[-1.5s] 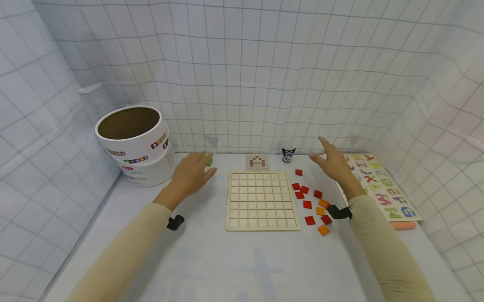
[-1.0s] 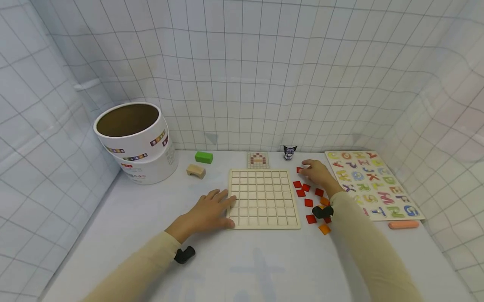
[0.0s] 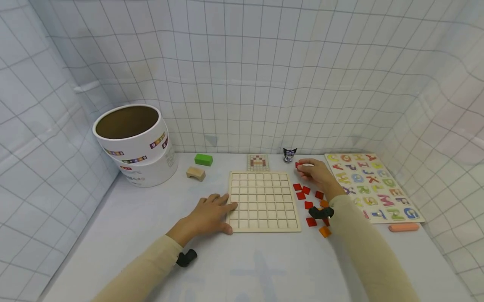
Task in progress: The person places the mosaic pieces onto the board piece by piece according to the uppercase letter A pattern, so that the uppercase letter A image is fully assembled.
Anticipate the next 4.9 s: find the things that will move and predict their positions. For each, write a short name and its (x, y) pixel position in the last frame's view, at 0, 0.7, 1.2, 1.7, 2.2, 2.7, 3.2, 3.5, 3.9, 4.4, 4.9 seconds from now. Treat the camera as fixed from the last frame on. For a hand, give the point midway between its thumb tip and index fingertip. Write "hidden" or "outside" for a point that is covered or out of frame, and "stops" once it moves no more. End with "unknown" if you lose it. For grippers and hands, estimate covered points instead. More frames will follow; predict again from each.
red square mosaic tile: (299, 165) (259, 174) stops
red square mosaic tile: (319, 195) (319, 195) (319, 195) (319, 195) (319, 194) (320, 184) (283, 177) (271, 178) (269, 182) stops
right hand: (290, 163) (251, 175) (259, 171) (307, 178) (308, 193) (309, 182) (276, 176) (264, 178) (261, 183) (290, 176) (297, 185)

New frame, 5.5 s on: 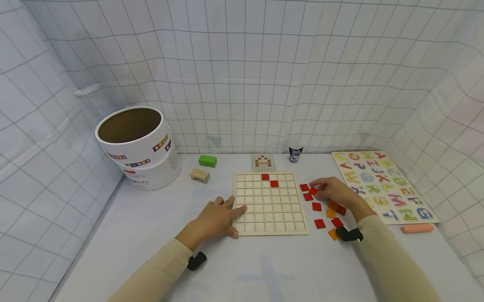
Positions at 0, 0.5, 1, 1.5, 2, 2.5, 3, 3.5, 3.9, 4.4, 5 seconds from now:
red square mosaic tile: (313, 190) (313, 188) (295, 181) (284, 190) stops
red square mosaic tile: (304, 187) (304, 187) (304, 187) (304, 187) (304, 187) (304, 187) (303, 186) (304, 186) (305, 186) (273, 176) (258, 183)
right hand: (303, 190) (304, 189) (286, 181) (276, 190) (286, 180) (296, 183) (295, 185) (297, 186) (297, 186) (265, 175) (250, 183)

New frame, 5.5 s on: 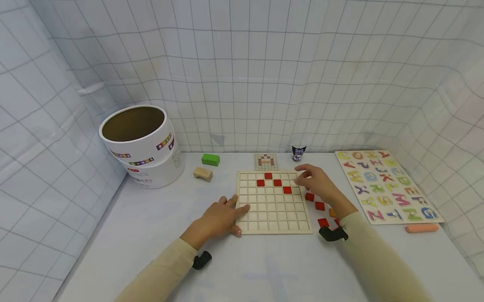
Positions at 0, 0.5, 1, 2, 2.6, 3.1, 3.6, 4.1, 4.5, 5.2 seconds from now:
red square mosaic tile: (309, 197) (309, 197) (312, 191) (258, 188) (252, 191) stops
red square mosaic tile: (320, 206) (320, 206) (320, 206) (320, 206) (320, 206) (320, 206) (320, 206) (320, 205) (320, 205) (302, 197)
right hand: (286, 175) (299, 194) (302, 191) (248, 189) (250, 188) (245, 194) (308, 189) (311, 202) (311, 207) (292, 196)

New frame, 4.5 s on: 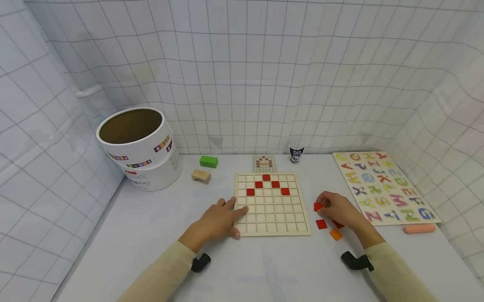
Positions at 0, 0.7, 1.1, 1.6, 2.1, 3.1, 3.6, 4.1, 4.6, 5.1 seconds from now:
red square mosaic tile: (318, 206) (300, 198) (287, 199) stops
red square mosaic tile: (321, 224) (321, 224) (321, 224) (321, 224) (321, 223) (306, 204) (288, 207) stops
right hand: (310, 208) (290, 197) (279, 198) (303, 209) (311, 225) (295, 204) (281, 207) (327, 199) (331, 212) (334, 210)

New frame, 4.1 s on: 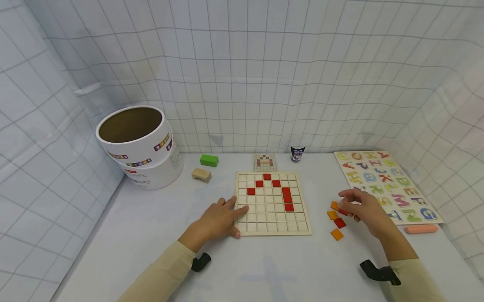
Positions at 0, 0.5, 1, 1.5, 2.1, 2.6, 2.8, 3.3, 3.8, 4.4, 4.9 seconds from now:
red square mosaic tile: (343, 211) (343, 210) (347, 209) (329, 191) (258, 196) (251, 199) stops
red square mosaic tile: (340, 223) (340, 223) (340, 223) (340, 223) (340, 223) (340, 223) (340, 223) (339, 223) (339, 223) (321, 209) (307, 198)
right hand: (328, 199) (332, 211) (335, 210) (318, 190) (252, 193) (244, 199) (244, 200) (307, 212) (328, 223) (335, 219) (298, 197)

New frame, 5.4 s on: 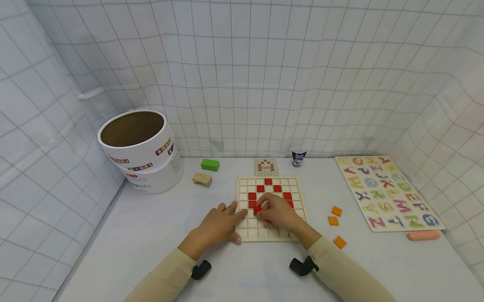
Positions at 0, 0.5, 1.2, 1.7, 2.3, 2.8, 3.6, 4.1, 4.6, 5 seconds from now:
orange square mosaic tile: (337, 211) (337, 211) (337, 211) (337, 212) (339, 202) (307, 185) (261, 205) stops
right hand: (249, 210) (246, 212) (318, 198) (325, 211) (329, 199) (300, 184) (267, 199) (320, 216) (322, 222) (322, 218)

